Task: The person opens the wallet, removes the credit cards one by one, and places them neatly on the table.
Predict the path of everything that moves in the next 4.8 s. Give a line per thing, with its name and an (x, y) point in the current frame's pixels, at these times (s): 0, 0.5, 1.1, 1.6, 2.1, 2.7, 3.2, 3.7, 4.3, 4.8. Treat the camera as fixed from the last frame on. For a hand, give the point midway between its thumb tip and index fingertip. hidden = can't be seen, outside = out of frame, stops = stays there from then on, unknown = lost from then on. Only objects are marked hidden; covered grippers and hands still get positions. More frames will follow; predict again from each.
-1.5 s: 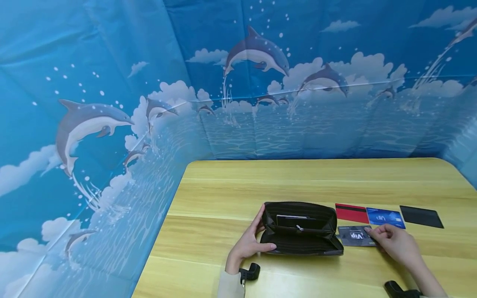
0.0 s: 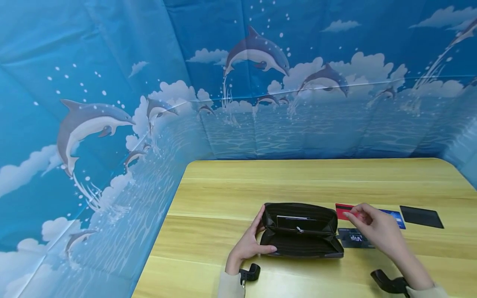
plain black card: (291, 223) (291, 223) (293, 224) (293, 223) (294, 224) (297, 222) (298, 218) (301, 217) (308, 213) (308, 212)
right hand: (355, 216) (311, 224) (314, 222) (314, 221) (316, 224) (316, 222) (316, 223) (318, 221) (322, 207) (323, 209)

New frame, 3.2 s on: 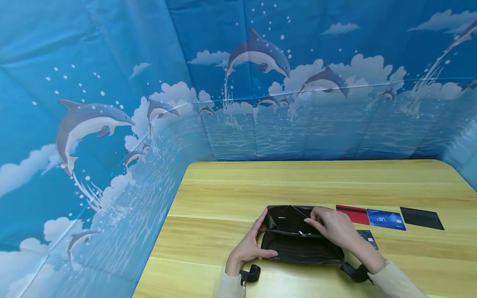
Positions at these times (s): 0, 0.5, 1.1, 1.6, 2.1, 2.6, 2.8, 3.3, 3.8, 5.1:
plain black card: (299, 219) (302, 217) (310, 214) (310, 212) (314, 210) (347, 206) (366, 210) (391, 229) (394, 238) (393, 240)
right hand: (317, 223) (319, 221) (323, 208) (324, 209) (331, 203) (365, 201) (386, 204) (410, 220) (418, 230) (417, 240)

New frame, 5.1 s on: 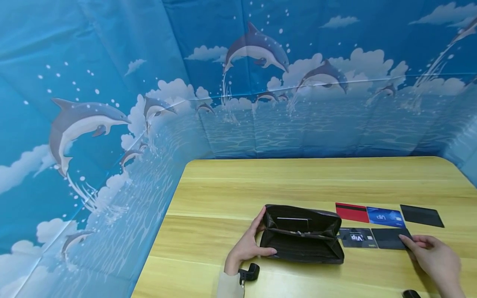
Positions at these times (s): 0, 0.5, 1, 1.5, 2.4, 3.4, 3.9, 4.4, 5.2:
right hand: (417, 238) (417, 237) (416, 237) (415, 237) (415, 230) (309, 222) (313, 219) (314, 220) (316, 224)

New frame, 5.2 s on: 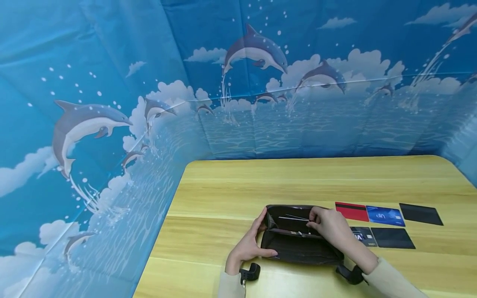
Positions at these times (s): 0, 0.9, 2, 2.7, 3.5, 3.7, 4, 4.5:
plain black card: (294, 223) (294, 223) (295, 217) (295, 216) (303, 218) (304, 219) (305, 220) (308, 221)
right hand: (316, 223) (314, 224) (315, 221) (315, 221) (321, 212) (322, 213) (322, 214) (326, 212)

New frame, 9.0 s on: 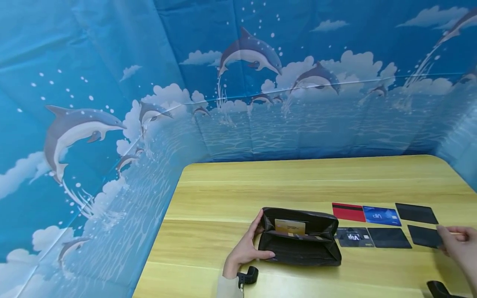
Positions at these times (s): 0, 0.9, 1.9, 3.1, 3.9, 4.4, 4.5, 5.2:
gold card: (290, 227) (290, 227) (290, 226) (290, 225) (289, 221) (289, 218) (289, 218) (297, 212)
right hand: (447, 225) (305, 229) (304, 222) (308, 226) (308, 226) (309, 224) (309, 223) (316, 214)

